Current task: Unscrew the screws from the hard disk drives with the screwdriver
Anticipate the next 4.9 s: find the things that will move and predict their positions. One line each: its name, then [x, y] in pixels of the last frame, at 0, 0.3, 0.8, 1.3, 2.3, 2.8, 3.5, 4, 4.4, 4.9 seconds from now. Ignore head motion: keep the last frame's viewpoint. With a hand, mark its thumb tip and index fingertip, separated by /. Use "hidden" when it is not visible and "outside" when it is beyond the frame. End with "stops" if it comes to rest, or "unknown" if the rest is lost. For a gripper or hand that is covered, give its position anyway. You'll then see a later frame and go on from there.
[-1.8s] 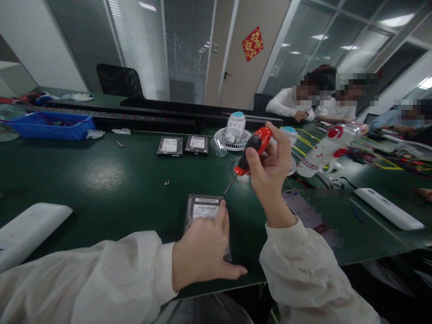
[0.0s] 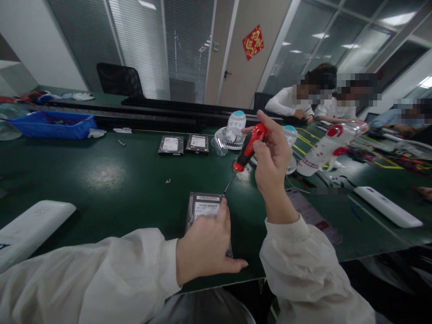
left hand: [247, 265]/[228, 208] [247, 264]/[228, 208] [247, 264]/[228, 208] [247, 263]/[227, 208] [245, 260]/[228, 209] [245, 261]/[228, 208] [243, 257]/[241, 240] [242, 257]/[235, 250] stops
right hand: [255, 140]/[255, 114] [246, 141]/[256, 113] [252, 140]/[253, 114] [252, 144]/[261, 112] [245, 145]/[256, 120] [240, 146]/[256, 119] [246, 146]/[259, 120] [241, 148]/[254, 120] [251, 146]/[256, 120] [254, 145]/[259, 119]

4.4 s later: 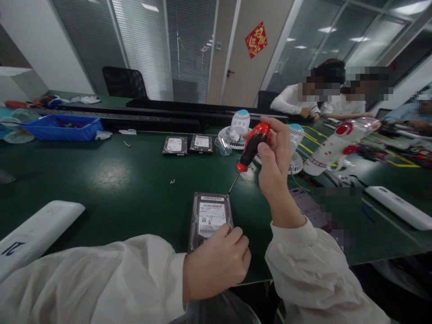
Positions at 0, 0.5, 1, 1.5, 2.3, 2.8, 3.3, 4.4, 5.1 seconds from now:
right hand: [257, 146]/[261, 119] [259, 145]/[265, 118] [253, 146]/[265, 119] [253, 145]/[263, 120] [250, 145]/[261, 118] [257, 143]/[264, 117] [261, 143]/[272, 114] [247, 149]/[262, 119] [242, 149]/[264, 121]

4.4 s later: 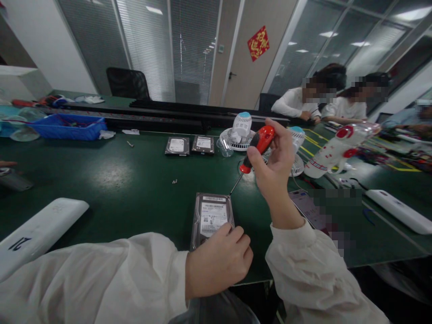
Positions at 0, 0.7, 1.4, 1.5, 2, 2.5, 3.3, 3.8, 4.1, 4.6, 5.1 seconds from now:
right hand: [249, 150]/[264, 121] [245, 150]/[267, 123] [253, 149]/[274, 118] [252, 150]/[270, 120] [242, 153]/[262, 122] [246, 150]/[264, 120] [247, 150]/[269, 124] [258, 150]/[265, 119] [248, 148]/[265, 118] [242, 151]/[269, 128] [251, 146]/[274, 130]

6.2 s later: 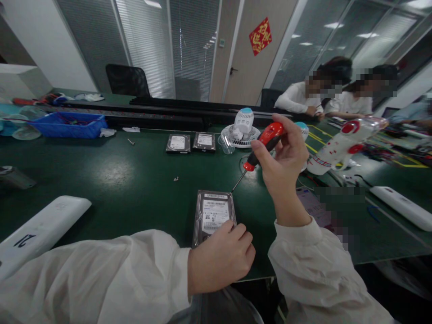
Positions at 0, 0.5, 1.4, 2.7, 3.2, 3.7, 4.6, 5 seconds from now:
right hand: [251, 145]/[272, 116] [265, 142]/[273, 117] [263, 143]/[271, 117] [258, 144]/[271, 115] [255, 142]/[273, 118] [257, 143]/[272, 116] [252, 143]/[269, 116] [264, 142]/[274, 119]

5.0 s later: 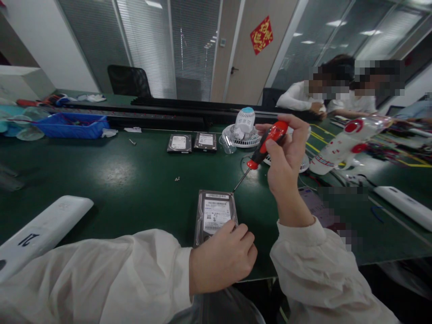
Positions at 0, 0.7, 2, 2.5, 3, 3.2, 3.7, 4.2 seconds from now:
red and black screwdriver: [261, 151] [262, 152] [263, 151] [264, 152] [273, 151] [267, 165] [252, 212] [251, 212]
right hand: [266, 141]/[276, 118] [253, 143]/[274, 114] [266, 141]/[276, 114] [263, 139]/[279, 115] [271, 144]/[293, 133] [257, 171]/[267, 163] [248, 227]/[246, 216] [245, 233]/[244, 218]

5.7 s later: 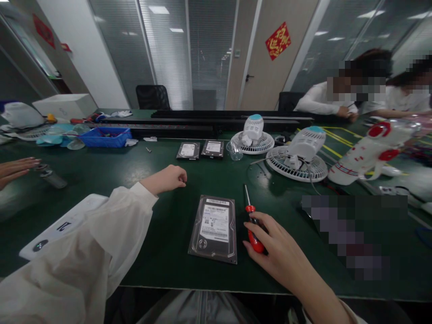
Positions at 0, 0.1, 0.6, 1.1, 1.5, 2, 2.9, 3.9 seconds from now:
red and black screwdriver: [252, 221] [253, 221] [263, 223] [270, 220] [272, 221] [274, 242] stops
hard disk drive with white label: [215, 226] [215, 226] [215, 226] [215, 226] [215, 226] [215, 226] [214, 221] [162, 145]
left hand: [185, 186]/[185, 184] [185, 185]/[185, 185] [195, 181]/[195, 182] [245, 179]/[246, 179] [257, 176]/[259, 179] [208, 181]/[198, 185] [199, 222]/[200, 207] [158, 140]/[156, 138]
right hand: [249, 238]/[245, 226] [250, 239]/[246, 227] [253, 243]/[248, 230] [254, 246]/[249, 232] [254, 246]/[249, 232] [257, 243]/[256, 230] [223, 253]/[230, 221] [224, 232]/[225, 206]

